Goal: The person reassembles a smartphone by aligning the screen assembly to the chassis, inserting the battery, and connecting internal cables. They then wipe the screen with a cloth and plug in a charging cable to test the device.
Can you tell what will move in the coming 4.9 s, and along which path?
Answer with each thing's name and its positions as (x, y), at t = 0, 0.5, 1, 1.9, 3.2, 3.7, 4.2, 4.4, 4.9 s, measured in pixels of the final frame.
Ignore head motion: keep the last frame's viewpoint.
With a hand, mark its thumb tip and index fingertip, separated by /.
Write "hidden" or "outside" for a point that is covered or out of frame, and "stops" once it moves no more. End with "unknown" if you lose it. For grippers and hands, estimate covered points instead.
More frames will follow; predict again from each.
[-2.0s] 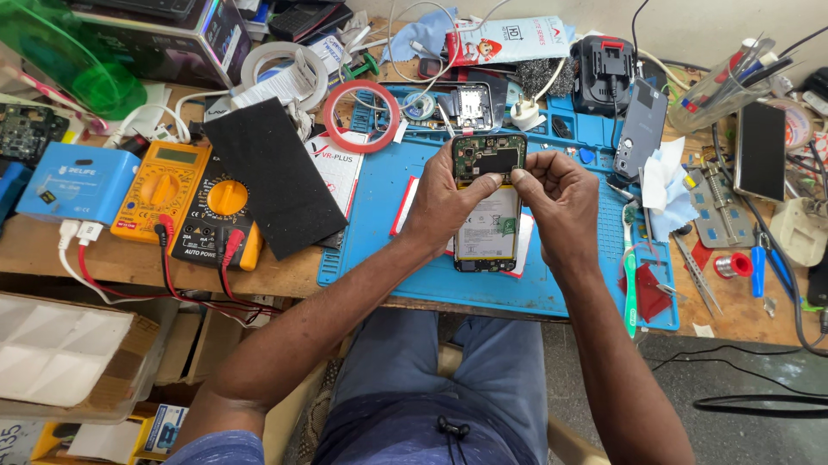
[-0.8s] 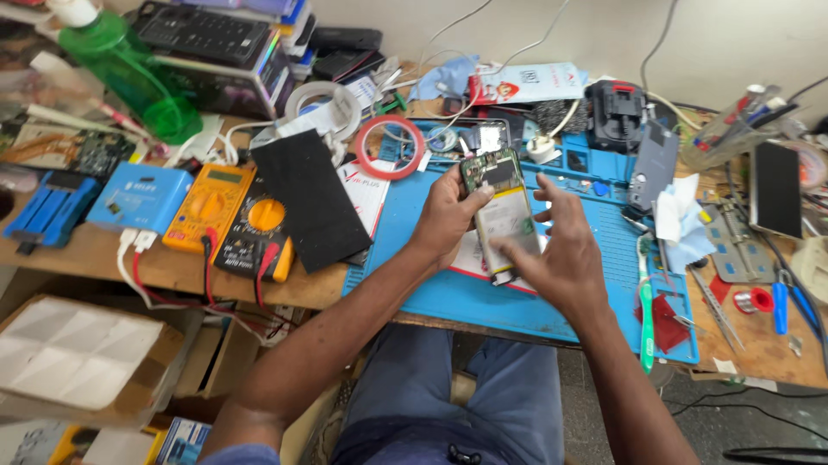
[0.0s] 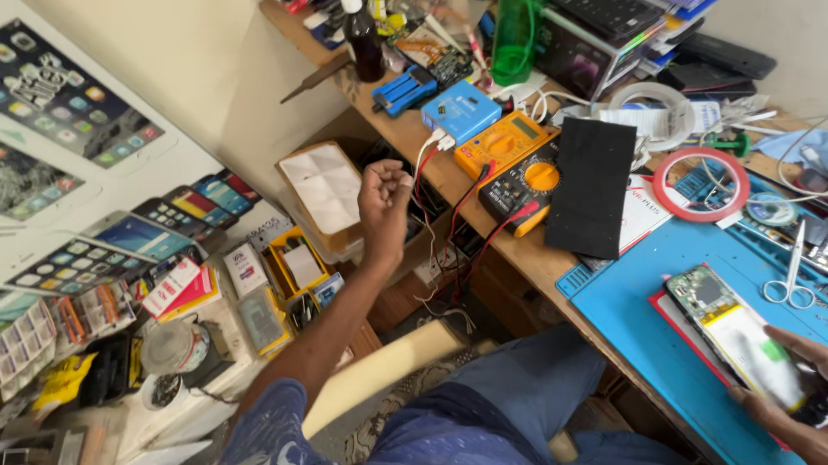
opened smartphone: (740, 342) outside (750, 358) (656, 342) (656, 342) (682, 356) (656, 348) (666, 356) (684, 367)
white charging cable: hidden hidden hidden (387, 282) outside outside (639, 432) stops
left hand: (415, 176)/(406, 164) (424, 233)/(423, 219) (400, 250)/(400, 245) (359, 180)/(363, 183) (542, 337)/(569, 311) (706, 436)/(801, 407) (695, 429)/(795, 434) (700, 432)/(801, 441) (721, 451)/(826, 451)
right hand: (733, 393)/(772, 331) outside/(822, 368) unknown

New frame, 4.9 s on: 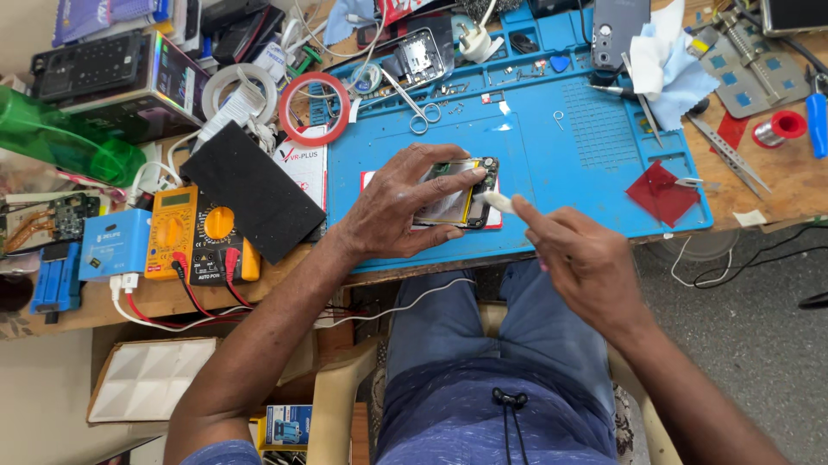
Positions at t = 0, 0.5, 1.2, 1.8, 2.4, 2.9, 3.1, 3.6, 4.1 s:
opened smartphone: (440, 194) (437, 194) (447, 183) (449, 196) (453, 188) (450, 189) (446, 195) (398, 165) (315, 128)
green and white toothbrush: (543, 225) (535, 190) (592, 168) (556, 222) (544, 203) (547, 196) (540, 206) (539, 148) (585, 159)
left hand: (463, 241)/(479, 176) (463, 236)/(475, 163) (468, 238)/(483, 162) (469, 254)/(490, 174) (482, 236)/(498, 162) (478, 240)/(495, 164) (475, 244)/(493, 166) (440, 208)/(441, 125) (343, 149)/(299, 49)
right hand: (538, 232)/(523, 191) (533, 225)/(514, 184) (565, 189)/(561, 137) (565, 204)/(547, 183) (530, 216)/(530, 177) (547, 186)/(538, 141) (561, 194)/(546, 169) (539, 187)/(529, 136) (731, 133)/(734, 120)

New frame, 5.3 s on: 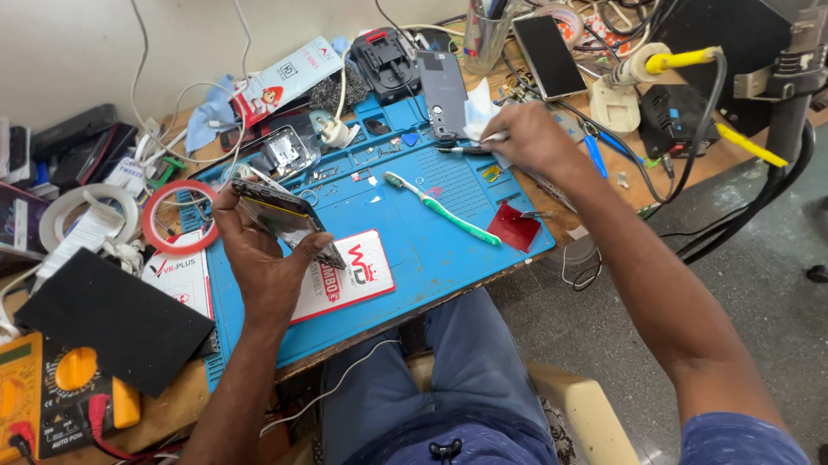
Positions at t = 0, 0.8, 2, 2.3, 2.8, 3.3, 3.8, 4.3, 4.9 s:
opened smartphone: (287, 222) (276, 243) (281, 241) (288, 245) (305, 252) (339, 245) (297, 223) (320, 223) (327, 235)
bunch of white and blue wipes: (483, 110) (500, 106) stops
slim metal tweezers: (481, 154) (481, 154) (494, 115) (496, 108) (558, 141) (400, 233) (554, 155) (529, 156) (490, 157)
left hand: (333, 236)/(250, 186) (256, 235)/(233, 235) (277, 240)/(253, 233) (285, 247)/(264, 242) (321, 254)/(306, 239) (346, 252)/(342, 232) (288, 224)/(265, 209) (319, 224)/(297, 211) (340, 241)/(323, 227)
right hand: (480, 147)/(476, 129) (557, 197)/(553, 186) (503, 137)/(497, 134) (507, 137)/(498, 129) (537, 157)/(549, 147) (389, 228)/(396, 218) (533, 131)/(532, 120) outside (431, 188)/(421, 173)

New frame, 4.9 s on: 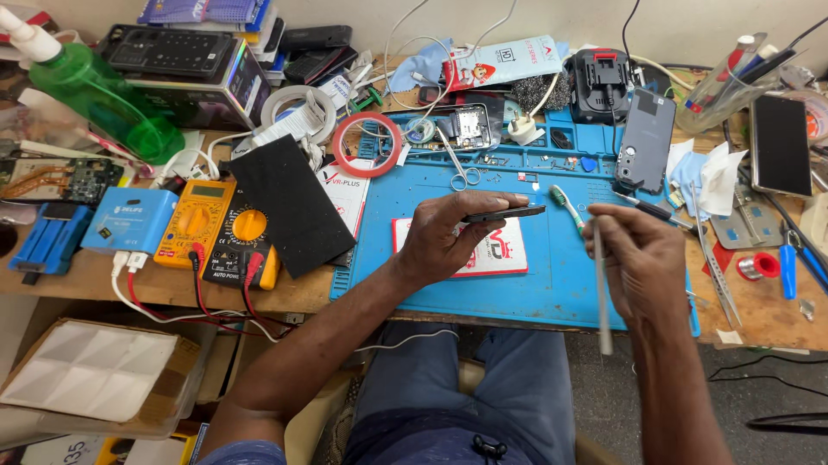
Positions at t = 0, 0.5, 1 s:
flat metal scalpel tool: (602, 287) (659, 315) (623, 279)
right hand: (602, 222)/(597, 203) (616, 264)/(606, 240) (554, 250)/(568, 231)

